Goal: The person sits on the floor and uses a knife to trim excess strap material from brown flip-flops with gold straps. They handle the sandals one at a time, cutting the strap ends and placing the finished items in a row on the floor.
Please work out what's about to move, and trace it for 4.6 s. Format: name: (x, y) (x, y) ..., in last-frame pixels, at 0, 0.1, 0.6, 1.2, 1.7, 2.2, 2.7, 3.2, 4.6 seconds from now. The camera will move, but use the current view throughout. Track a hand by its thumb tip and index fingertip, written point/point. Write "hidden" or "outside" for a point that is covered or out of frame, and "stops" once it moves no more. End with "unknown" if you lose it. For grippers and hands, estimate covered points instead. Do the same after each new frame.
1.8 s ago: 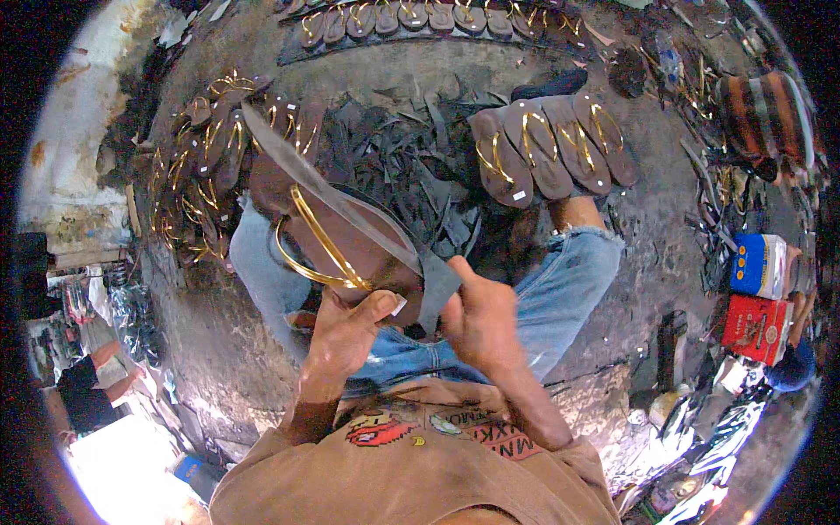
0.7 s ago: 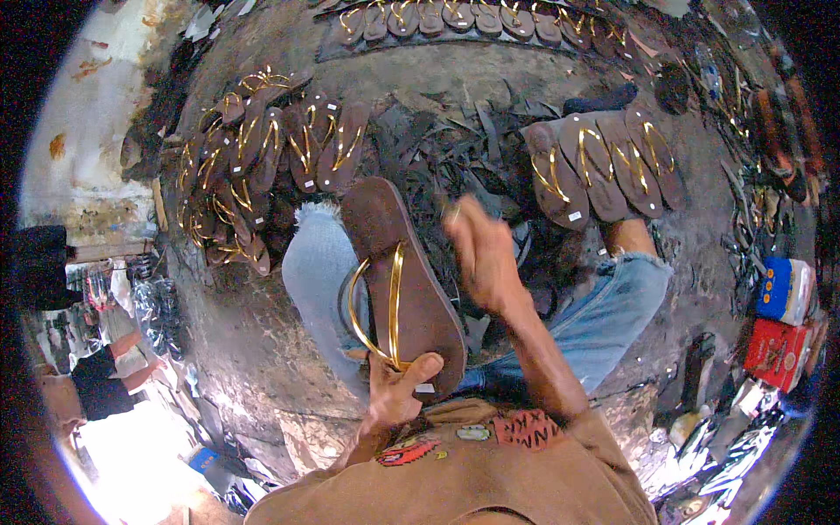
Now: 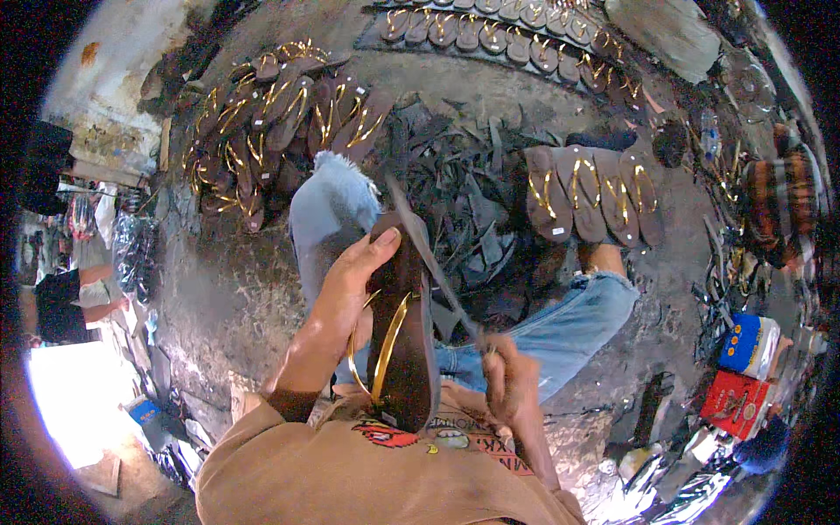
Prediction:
long trimming knife: (440, 278) (442, 331) (408, 235) (617, 172) (489, 313) (489, 224) (691, 306) (680, 214) (528, 226)
brown flip-flop with gold straps: (400, 328) (397, 332) (395, 348) (378, 49) (393, 213) (392, 248) (341, 91) (345, 79) (345, 79)
brown flip-flop with gold straps: (546, 194) (546, 194) (546, 194) (546, 194) (546, 194) (546, 194) (546, 194) (543, 193) (452, 153)
brown flip-flop with gold straps: (583, 193) (583, 193) (583, 193) (583, 193) (583, 193) (583, 193) (583, 193) (579, 195) (490, 160)
brown flip-flop with gold straps: (616, 198) (616, 198) (616, 198) (616, 198) (616, 198) (616, 198) (616, 198) (619, 195) (533, 163)
brown flip-flop with gold straps: (643, 197) (643, 197) (643, 197) (643, 197) (643, 197) (643, 197) (643, 197) (645, 197) (565, 157)
left hand: (389, 226)/(409, 233) (387, 236)/(406, 240) (412, 251)/(413, 241) (391, 225)/(378, 191) (444, 228)/(448, 206) (437, 322)/(437, 283) (437, 130)/(454, 127) (541, 168)/(542, 175) (459, 172)/(444, 183)
right hand: (484, 354)/(484, 347) (480, 393)/(482, 386) (468, 295)/(487, 298) (595, 229)/(563, 235) (506, 380)/(504, 378) (491, 276)/(478, 286) (621, 307)/(618, 301) (673, 225)/(656, 226) (514, 252)/(514, 244)

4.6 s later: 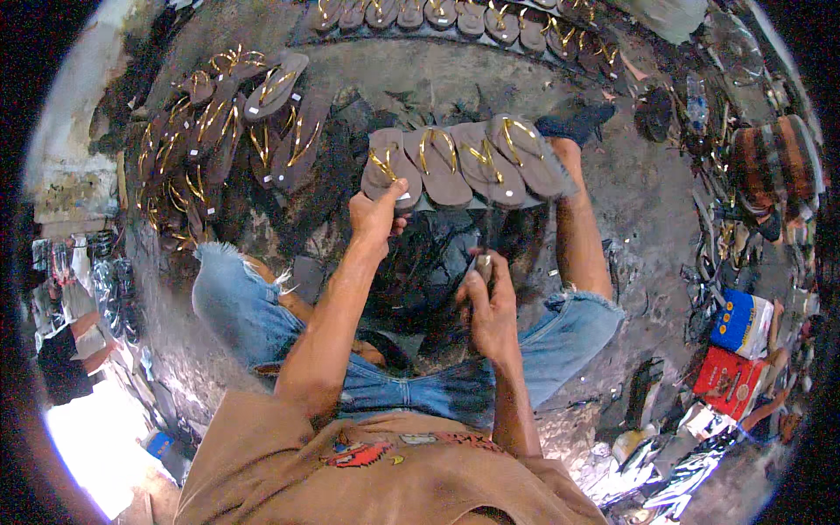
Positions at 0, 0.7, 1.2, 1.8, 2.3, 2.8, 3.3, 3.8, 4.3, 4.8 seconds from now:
long trimming knife: (487, 243) (417, 191) (409, 201) (385, 184) (459, 202) (365, 414) (309, 291) (421, 260) (397, 341) (322, 278)
brown flip-flop with gold straps: (390, 168) (384, 173) (385, 177) (320, 268) (351, 407) (315, 428) (317, 419) (351, 394) (290, 442) (289, 407)
brown flip-flop with gold straps: (437, 167) (434, 168) (425, 166) (436, 196) stops
brown flip-flop with gold straps: (488, 167) (482, 161) (471, 150) (477, 178) stops
brown flip-flop with gold straps: (528, 155) (523, 146) (509, 132) (505, 157) stops
left hand: (404, 184)/(392, 195) (401, 191)/(396, 198) (394, 188)/(390, 198) (339, 334)/(322, 296) (343, 283)/(360, 256) (293, 313)/(325, 309) (307, 329)/(314, 304) (348, 316)/(348, 290) (286, 317)/(311, 310) (314, 324)/(328, 308)
right hand: (472, 276)/(473, 264) (429, 229)/(447, 243) (414, 207)/(423, 186) (368, 186)/(368, 204) (404, 315)/(413, 297) (437, 464)/(437, 443) (372, 359)/(393, 343) (372, 357)/(385, 340) (436, 416)/(441, 405) (401, 330)/(412, 308)

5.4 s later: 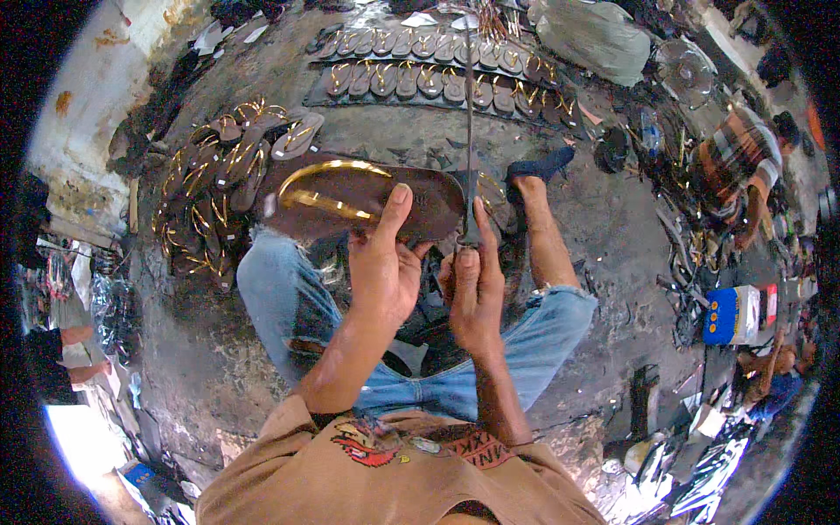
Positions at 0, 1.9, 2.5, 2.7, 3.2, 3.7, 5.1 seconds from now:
long trimming knife: (470, 164) (453, 212) (383, 332) (344, 295) (503, 217) (449, 367) (554, 281)
brown flip-flop with gold straps: (361, 201) (382, 347) (357, 389) (354, 390) (292, 161) (350, 289) hidden
left hand: (393, 195)/(398, 192) (380, 310)/(370, 284) (351, 318)/(352, 307) (356, 313)/(351, 301) (287, 246)/(279, 225) (381, 321)/(384, 305) (463, 233)/(432, 242)
right hand: (468, 247)/(475, 211) (403, 297)/(414, 273) (433, 381)/(444, 376) (406, 330)/(419, 331) (490, 267)/(474, 277) (479, 420)/(483, 418) (506, 318)/(501, 321)

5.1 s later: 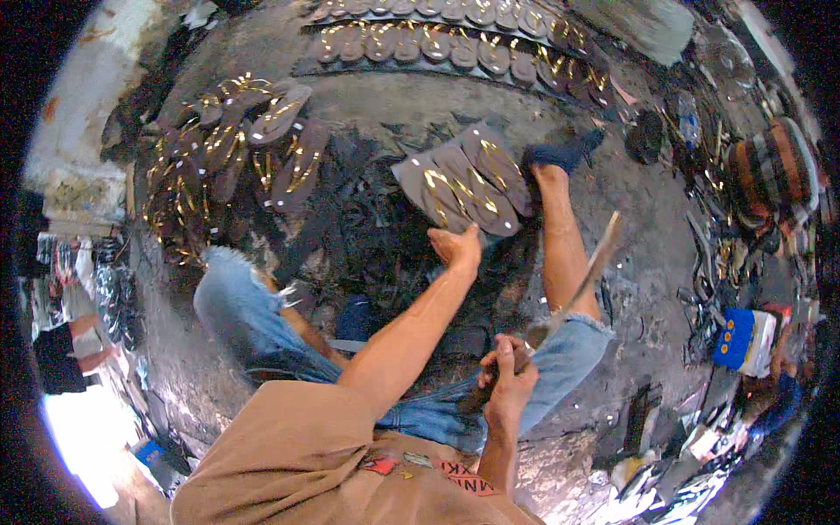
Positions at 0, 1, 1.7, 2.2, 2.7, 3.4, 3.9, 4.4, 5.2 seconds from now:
long trimming knife: (567, 304) (438, 247) (429, 243) (471, 155) (383, 397) (310, 278) (441, 358) (390, 286) (334, 293)
brown flip-flop with gold straps: (432, 194) (393, 212) (388, 211) (366, 287) (298, 400) (314, 379) (320, 286) (346, 318) (315, 318)
brown flip-flop with gold straps: (472, 190) (442, 201) (437, 200) (466, 222) stops
brown flip-flop with gold straps: (499, 167) (479, 180) (473, 178) (496, 189) stops
left hand: (473, 221)/(438, 228) (407, 214)/(412, 228) (399, 210)/(404, 227) (363, 327)/(359, 298) (267, 329)/(287, 312) (299, 313)/(305, 288) (346, 311)/(353, 282) (381, 386)/(377, 351) (333, 374)/(330, 343)
right hand: (505, 341)/(499, 341) (442, 280)/(456, 289) (424, 222)/(437, 213) (394, 234)/(401, 227) (420, 454)/(429, 444) (351, 273)/(362, 286) (453, 433)/(455, 420) (425, 348)/(435, 350) (379, 354)/(392, 351)

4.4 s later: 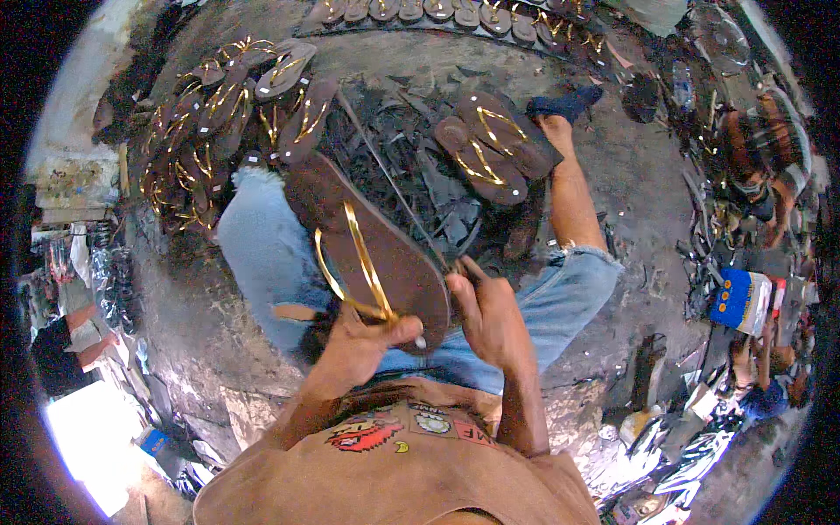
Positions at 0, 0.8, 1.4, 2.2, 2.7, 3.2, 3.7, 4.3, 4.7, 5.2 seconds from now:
long trimming knife: (413, 217) (352, 232) (431, 172) (331, 235) (594, 150) (460, 312) (408, 253) (633, 275) (590, 227) (537, 211)
brown flip-flop with gold straps: (367, 252) (333, 256) (350, 315) (343, 325) (296, 33) (349, 208) (349, 231) hidden hidden hidden
brown flip-flop with gold straps: (479, 161) (479, 161) (479, 161) (479, 161) (479, 161) (479, 161) (479, 161) (479, 161) (474, 136) (445, 123)
brown flip-flop with gold straps: (507, 134) (507, 134) (507, 134) (507, 134) (507, 134) (507, 134) (507, 134) (507, 134) (509, 125) (486, 118)
left hand: (409, 319)/(402, 284) (357, 312)/(349, 282) (317, 222)/(335, 212) (343, 260)/(341, 250) (244, 183)/(238, 154) (373, 227)/(385, 208) (396, 299)/(390, 257) (490, 197)/(460, 208) (481, 158)/(476, 178) (457, 139)/(444, 153)
right hand: (452, 276)/(460, 282) (402, 290)/(413, 290) (432, 293)/(432, 273) (403, 262)/(423, 271) (561, 211)/(543, 212) (471, 385)/(478, 372) (452, 318)/(460, 319) (617, 300)/(582, 294) (571, 259)/(539, 262) (512, 254)/(509, 247)

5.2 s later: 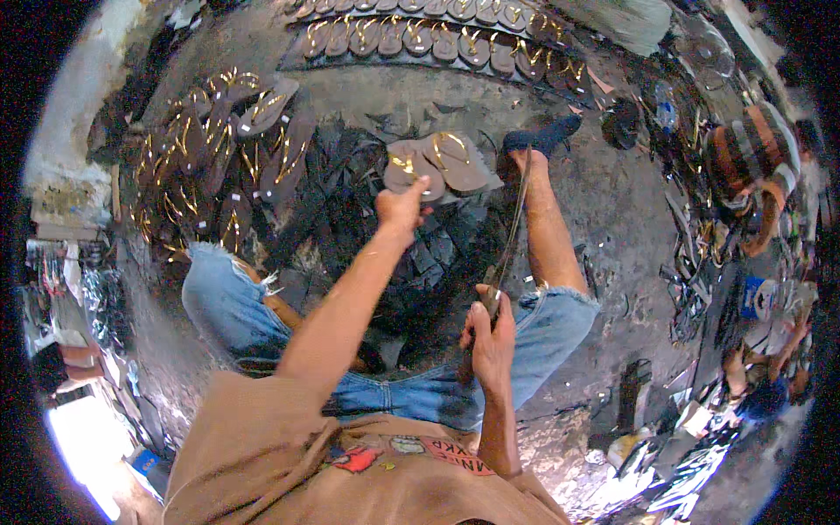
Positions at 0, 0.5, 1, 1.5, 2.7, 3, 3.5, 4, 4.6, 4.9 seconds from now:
long trimming knife: (507, 256) (423, 299) (396, 229) (377, 218) (378, 341) (357, 303) (260, 258) (481, 167) (400, 308) (417, 285)
brown flip-flop with gold straps: (411, 171) (347, 218) (351, 206) (353, 216) (248, 414) (232, 391) (243, 365) (258, 281) (315, 322) (309, 332)
brown flip-flop with gold straps: (455, 160) (397, 200) (397, 189) (401, 194) (425, 267) stops
left hand: (429, 180)/(417, 193) (369, 237)/(369, 248) (370, 233)/(364, 243) (363, 241)/(361, 249) (266, 292)/(293, 287) (281, 301)/(297, 287) (294, 297)/(311, 281) (354, 223)/(359, 194) (356, 325)/(357, 293) (342, 350)/(342, 322)
right hand: (480, 300)/(478, 292) (427, 329)/(442, 339) (414, 253)/(427, 263) (401, 257)/(403, 241) (416, 408)/(423, 395) (400, 360)/(419, 351) (325, 266)/(329, 231) (447, 286)/(450, 248) (439, 381)/(452, 373) (423, 298)/(418, 304)

